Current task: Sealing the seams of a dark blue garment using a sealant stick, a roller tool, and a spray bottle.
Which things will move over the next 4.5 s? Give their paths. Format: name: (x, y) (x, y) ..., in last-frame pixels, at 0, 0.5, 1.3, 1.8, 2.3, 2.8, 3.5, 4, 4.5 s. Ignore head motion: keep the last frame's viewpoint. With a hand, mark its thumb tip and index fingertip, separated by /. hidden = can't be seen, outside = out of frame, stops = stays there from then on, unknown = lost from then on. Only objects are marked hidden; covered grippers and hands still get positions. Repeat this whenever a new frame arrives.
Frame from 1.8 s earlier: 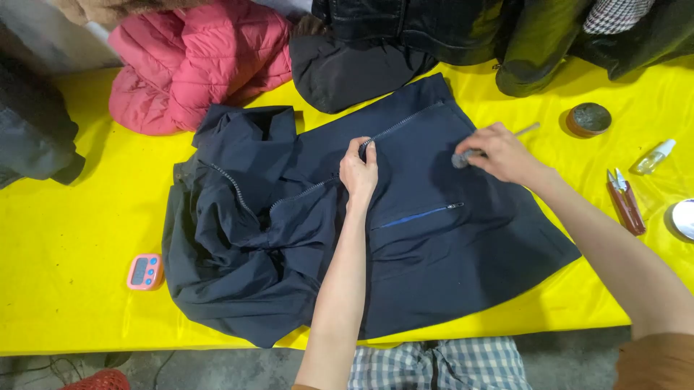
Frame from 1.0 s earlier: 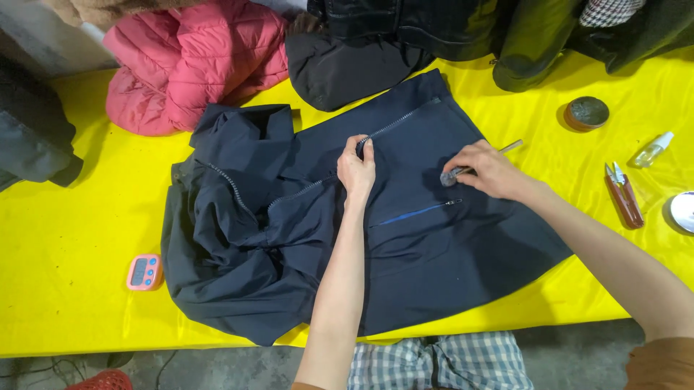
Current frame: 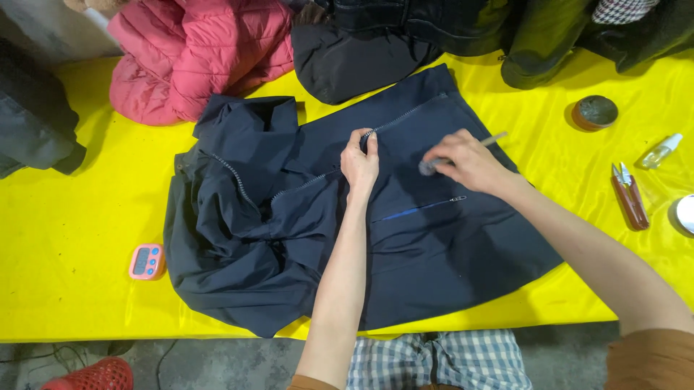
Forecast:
wooden-handled applicator stick with a gray tip: (462, 152) (435, 149) (431, 158) (457, 133) (479, 133) (442, 141) (466, 156) (428, 183) (445, 189)
right hand: (434, 170)/(423, 161) (411, 163)/(400, 155) (410, 173)/(399, 166) (429, 130)/(431, 117) (455, 126)/(461, 113) (415, 137)/(420, 125) (441, 148)/(448, 136) (400, 177)/(403, 166) (418, 182)/(421, 171)

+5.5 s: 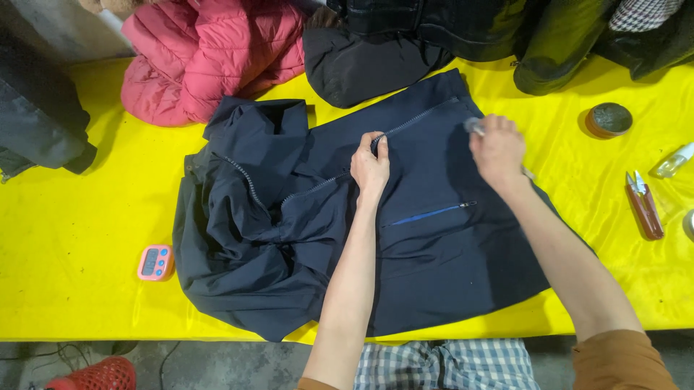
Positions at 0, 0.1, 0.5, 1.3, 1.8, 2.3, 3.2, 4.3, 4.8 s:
wooden-handled applicator stick with a gray tip: (500, 151) (504, 155) (438, 161) (427, 167) (454, 175) (500, 175) (435, 182) (493, 144) (435, 172)
left hand: (383, 138)/(382, 135) (382, 139)/(381, 136) (383, 139)/(381, 136) (380, 138)/(380, 136) (395, 147)/(384, 133) (386, 144)/(382, 134) (385, 140)/(382, 133) stops
right hand: (475, 137)/(485, 127) (479, 142)/(490, 131) (412, 158)/(417, 145) (399, 164)/(403, 153) (428, 167)/(434, 155) (473, 163)/(483, 153) (404, 183)/(405, 170) (465, 137)/(472, 125) (402, 174)/(403, 163)

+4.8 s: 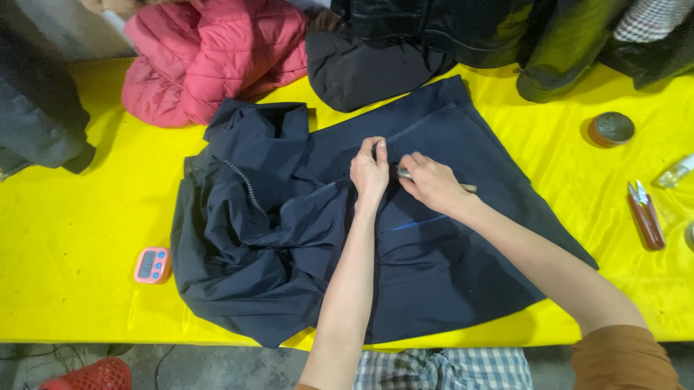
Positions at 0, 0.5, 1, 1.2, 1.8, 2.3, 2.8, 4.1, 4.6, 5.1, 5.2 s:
wooden-handled applicator stick with a gray tip: (436, 180) (642, 139) (646, 141) (647, 141) (649, 137) (651, 141) (650, 144) (436, 156) (480, 141) (490, 159) (492, 157)
right hand: (402, 181)/(404, 169) (613, 118)/(618, 114) (616, 119)/(620, 120) (622, 120)/(623, 131) (628, 119)/(638, 121) (617, 122)/(628, 123) (618, 118)/(627, 118) (408, 151)/(411, 139) (453, 129)/(460, 119) (462, 145)/(469, 133) (465, 144)/(473, 133)

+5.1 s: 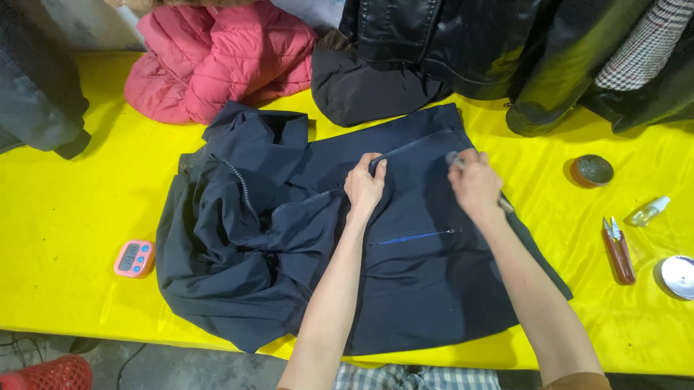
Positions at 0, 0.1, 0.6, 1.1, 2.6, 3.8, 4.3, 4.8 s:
wooden-handled applicator stick with a gray tip: (479, 184) (482, 183) (487, 194) (464, 213) (471, 167) (484, 173) (475, 186) (435, 212)
right hand: (454, 169)/(461, 158) (457, 169)/(465, 159) (462, 179)/(468, 168) (432, 207)/(435, 192) (446, 155)/(452, 147) (456, 165)/(462, 150) (444, 192)/(438, 180) (404, 211)/(404, 197)

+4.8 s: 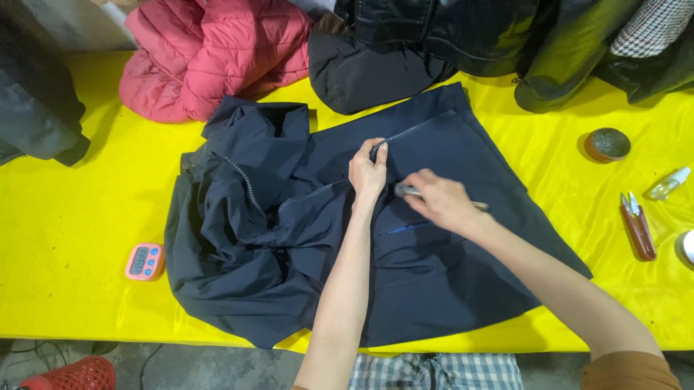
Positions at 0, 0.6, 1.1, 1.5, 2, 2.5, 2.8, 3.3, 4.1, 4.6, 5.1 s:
wooden-handled applicator stick with a gray tip: (440, 198) (447, 196) (432, 150) (483, 149) (462, 179) (469, 200) (507, 183) (482, 175) (486, 140) (475, 151) (464, 195)
right hand: (408, 199)/(407, 185) (417, 201)/(414, 187) (404, 157)/(398, 144) (453, 157)/(445, 146) (433, 191)/(424, 181) (433, 198)/(431, 186) (474, 171)/(482, 159) (452, 165)/(457, 153) (458, 131)/(466, 124) (446, 143)/(452, 133) (426, 195)/(425, 182)

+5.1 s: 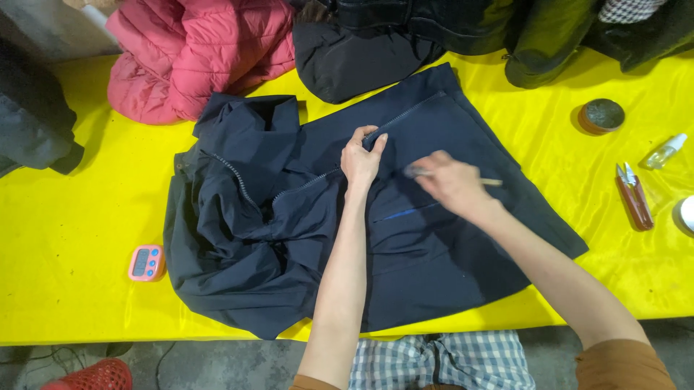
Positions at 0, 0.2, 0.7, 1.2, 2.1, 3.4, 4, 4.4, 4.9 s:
wooden-handled applicator stick with a gray tip: (453, 177) (531, 178) (539, 183) (542, 185) (613, 172) (603, 143) stops
small clear spray bottle with a white nozzle: (664, 153) (664, 153) (664, 153) (664, 153) (664, 153) hidden (411, 165) (458, 141) (466, 131)
left hand: (383, 135)/(375, 128) (380, 138)/(374, 129) (446, 175)/(428, 141) (457, 155)/(437, 125) (442, 238)/(442, 202) (360, 147)/(356, 144) stops
right hand: (418, 179)/(416, 166) (500, 159)/(507, 146) (501, 154)/(508, 143) (498, 157)/(506, 145) (567, 138)/(568, 133) unknown

